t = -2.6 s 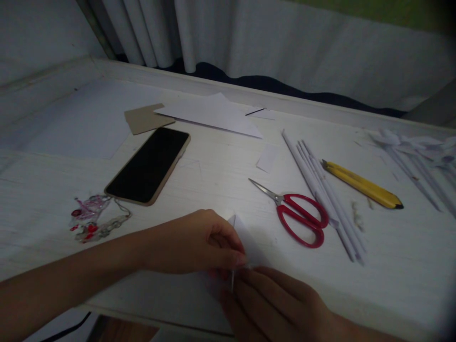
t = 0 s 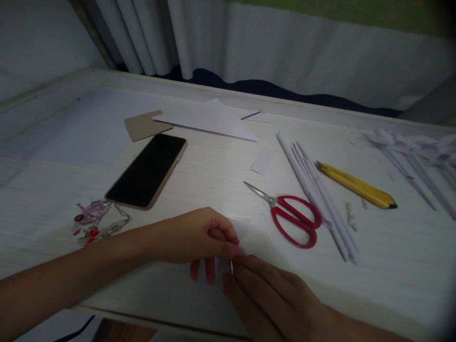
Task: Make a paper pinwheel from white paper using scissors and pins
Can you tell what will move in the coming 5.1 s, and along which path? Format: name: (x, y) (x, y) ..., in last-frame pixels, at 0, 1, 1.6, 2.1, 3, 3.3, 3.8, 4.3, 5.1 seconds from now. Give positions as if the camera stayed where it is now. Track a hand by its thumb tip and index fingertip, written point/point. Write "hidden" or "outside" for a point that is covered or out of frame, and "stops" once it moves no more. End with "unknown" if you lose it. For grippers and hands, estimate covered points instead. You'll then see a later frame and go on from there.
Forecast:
left hand: (243, 255)/(237, 261) (227, 251)/(229, 255) (226, 250)/(233, 255) (227, 251)/(231, 257) (223, 257)/(228, 259) (224, 257)/(229, 259) (225, 257)/(230, 261) (226, 258)/(232, 261) (230, 290)/(236, 262)
right hand: (248, 295)/(226, 283) (235, 284)/(225, 274) (233, 294)/(227, 280) (232, 292)/(225, 276) (226, 290)/(222, 277) (226, 285)/(220, 274) (226, 279)/(220, 276) (229, 290)/(240, 264) (232, 284)/(237, 248)

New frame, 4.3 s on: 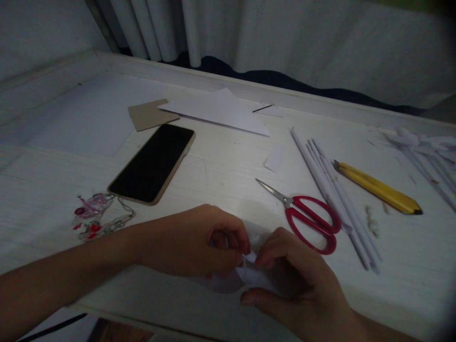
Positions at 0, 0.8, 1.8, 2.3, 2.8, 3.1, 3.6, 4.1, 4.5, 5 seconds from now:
white paper pinwheel: (246, 266) (248, 261) (249, 256) (251, 259) (250, 263) (251, 262) (252, 263) (254, 265) (249, 267) (246, 267)
left hand: (242, 263)/(248, 267) (250, 301)/(252, 268) (259, 289)/(252, 258) (255, 311)/(255, 258) (264, 308)/(252, 262) (264, 308)/(250, 267) (260, 320)/(251, 267) (258, 322)/(249, 272) (254, 317)/(248, 272) (260, 316)/(250, 269)
right hand: (245, 299)/(258, 270) (248, 292)/(255, 253) (273, 274)/(258, 260) (287, 287)/(262, 270) (284, 282)/(265, 285) (280, 276)/(268, 297) (266, 283)/(257, 253) (287, 263)/(289, 232) (272, 278)/(258, 255) (262, 278)/(254, 264)

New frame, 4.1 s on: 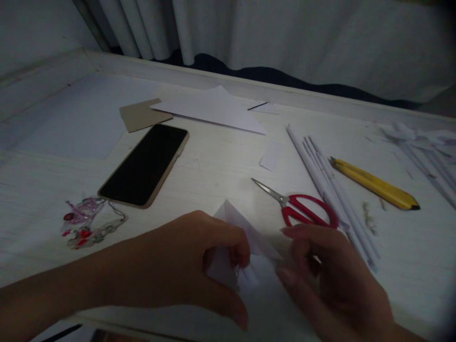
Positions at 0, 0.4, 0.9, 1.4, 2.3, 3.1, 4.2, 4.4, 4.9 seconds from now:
white paper pinwheel: (248, 269) (243, 271) (241, 271) (242, 272) (257, 268) (249, 241) (259, 274) (258, 279) (257, 282)
left hand: (251, 330)/(243, 276) (247, 325)/(243, 276) (252, 324)/(244, 272) (252, 327)/(243, 281) (240, 306)/(254, 280) (246, 274)/(243, 253) (247, 323)/(249, 283) (244, 334)/(249, 284) (241, 319)/(244, 279)
right hand: (281, 266)/(283, 234) (267, 281)/(252, 259) (257, 281)/(248, 267) (252, 285)/(248, 272) (301, 233)/(294, 207) (304, 219)/(288, 198) (288, 300)/(279, 288) (290, 307)/(280, 298) (281, 314)/(276, 302)

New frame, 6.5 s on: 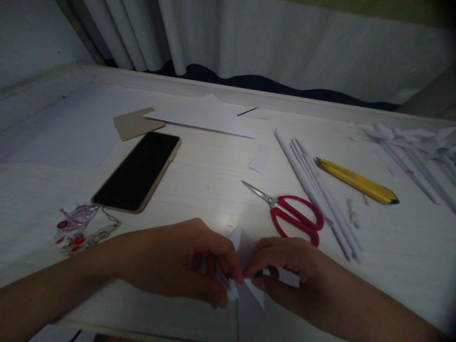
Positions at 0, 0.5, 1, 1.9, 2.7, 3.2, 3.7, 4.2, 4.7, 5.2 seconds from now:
white paper pinwheel: (244, 284) (246, 279) (248, 278) (247, 271) (246, 270) (244, 270) (245, 271) (241, 261) (241, 247) (243, 239)
left hand: (229, 306)/(239, 286) (231, 321)/(241, 298) (235, 317)/(245, 295) (241, 316)/(236, 272) (242, 310)/(245, 266) (244, 312)/(245, 269) (244, 292)/(241, 265) (239, 263)/(246, 260) (243, 252)/(240, 240) (242, 235)/(244, 235)
right hand: (262, 287)/(245, 289) (257, 269)/(240, 269) (256, 272)/(239, 273) (258, 268)/(235, 261) (262, 273)/(256, 271) (260, 270)/(252, 270) (254, 290)/(243, 272) (255, 273)/(245, 274) (258, 270)/(244, 262) (259, 266)/(247, 251)

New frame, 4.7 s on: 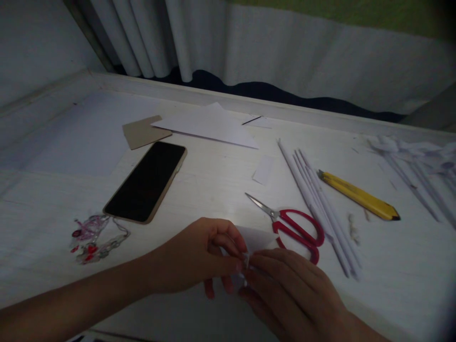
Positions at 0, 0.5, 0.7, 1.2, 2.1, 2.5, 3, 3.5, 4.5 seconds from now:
white paper pinwheel: (245, 264) (247, 256) (246, 254) (243, 250) (242, 251) (244, 244) (249, 241) (251, 247) (244, 244)
left hand: (247, 270)/(244, 257) (246, 252)/(247, 250) (248, 253)/(248, 249) (243, 247)/(248, 234) (238, 248)/(242, 247) (240, 240)/(244, 242) (247, 234)/(240, 241) (250, 242)/(256, 239) (246, 235)/(248, 235)
right hand: (261, 288)/(248, 279) (261, 283)/(250, 269) (260, 279)/(249, 259) (262, 272)/(250, 265) (257, 279)/(246, 276) (256, 267)/(249, 266) (257, 262)/(249, 257) (264, 268)/(254, 263) (259, 275)/(247, 264)

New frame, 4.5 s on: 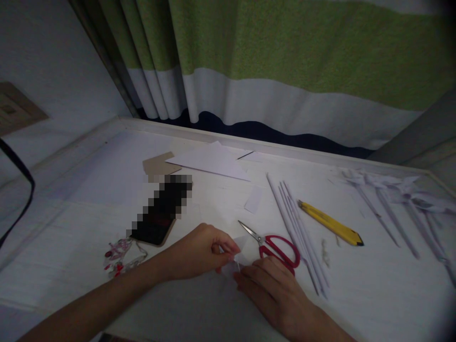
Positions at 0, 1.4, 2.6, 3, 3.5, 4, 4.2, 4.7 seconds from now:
white paper pinwheel: (235, 265) (231, 278) (230, 286) (227, 287) stops
left hand: (236, 258)/(239, 257) (226, 271)/(229, 277) (226, 278)/(231, 286) stops
right hand: (245, 289)/(237, 281) (235, 301)/(231, 295) (235, 304)/(230, 298) (234, 300)/(229, 294) (230, 296)/(227, 293) (230, 296)/(227, 294) (231, 295)/(229, 292) (232, 306)/(229, 300)

